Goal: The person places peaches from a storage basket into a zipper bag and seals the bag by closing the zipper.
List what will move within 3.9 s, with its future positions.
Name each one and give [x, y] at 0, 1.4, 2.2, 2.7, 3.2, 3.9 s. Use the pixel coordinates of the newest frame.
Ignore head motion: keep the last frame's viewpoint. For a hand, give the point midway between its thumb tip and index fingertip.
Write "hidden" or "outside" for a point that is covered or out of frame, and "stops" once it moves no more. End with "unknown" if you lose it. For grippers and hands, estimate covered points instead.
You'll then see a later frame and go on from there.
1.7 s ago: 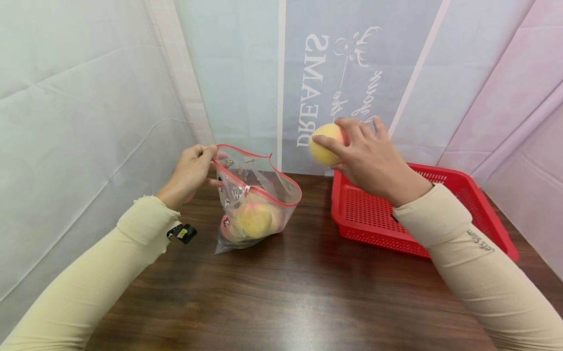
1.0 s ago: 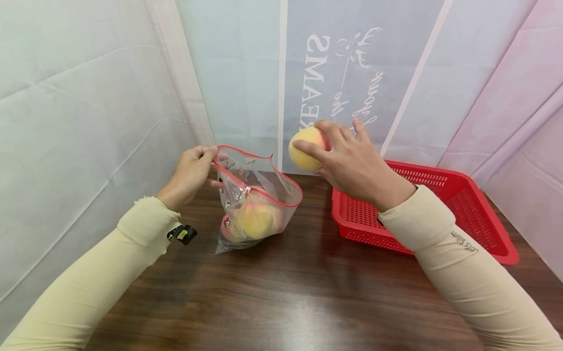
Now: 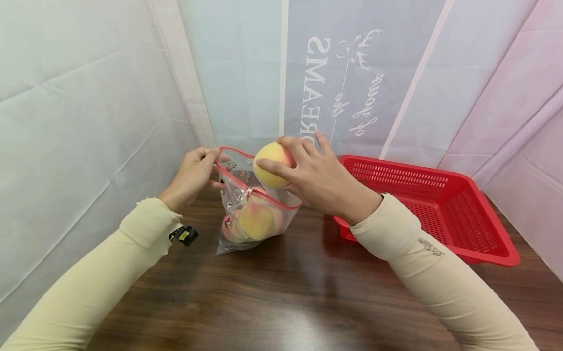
yellow-pink peach: [274, 165] [246, 196] stops
clear zipper bag with red seal: [256, 203] [253, 201] [254, 204] [258, 207] [264, 215] [269, 222]
left hand: [222, 155] [218, 155] [219, 160] [233, 169] [249, 188] [250, 215]
right hand: [275, 176] [275, 170] [288, 180] [294, 187] [295, 196] [295, 220]

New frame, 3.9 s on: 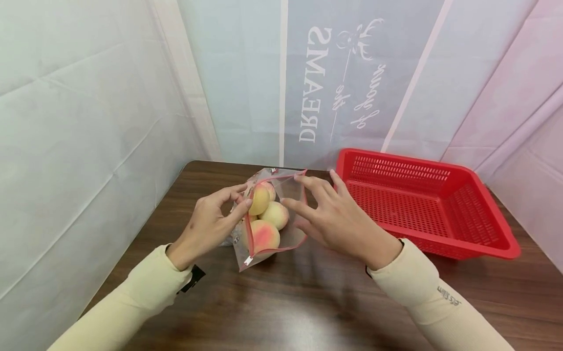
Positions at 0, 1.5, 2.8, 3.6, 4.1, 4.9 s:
clear zipper bag with red seal: [268, 215] [267, 210] [267, 211] [259, 211] stops
left hand: [250, 209] [234, 273] [235, 269] [232, 270] stops
right hand: [294, 213] [253, 258] [247, 257] [265, 235] [270, 235] [275, 226]

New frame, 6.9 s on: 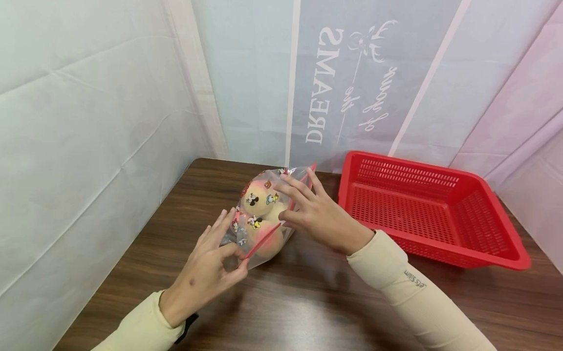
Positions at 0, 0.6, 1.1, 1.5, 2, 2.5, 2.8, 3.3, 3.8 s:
right hand: [288, 222] [291, 220] [294, 214] [296, 213] [301, 208] [302, 203] [305, 199] [308, 191] [313, 184]

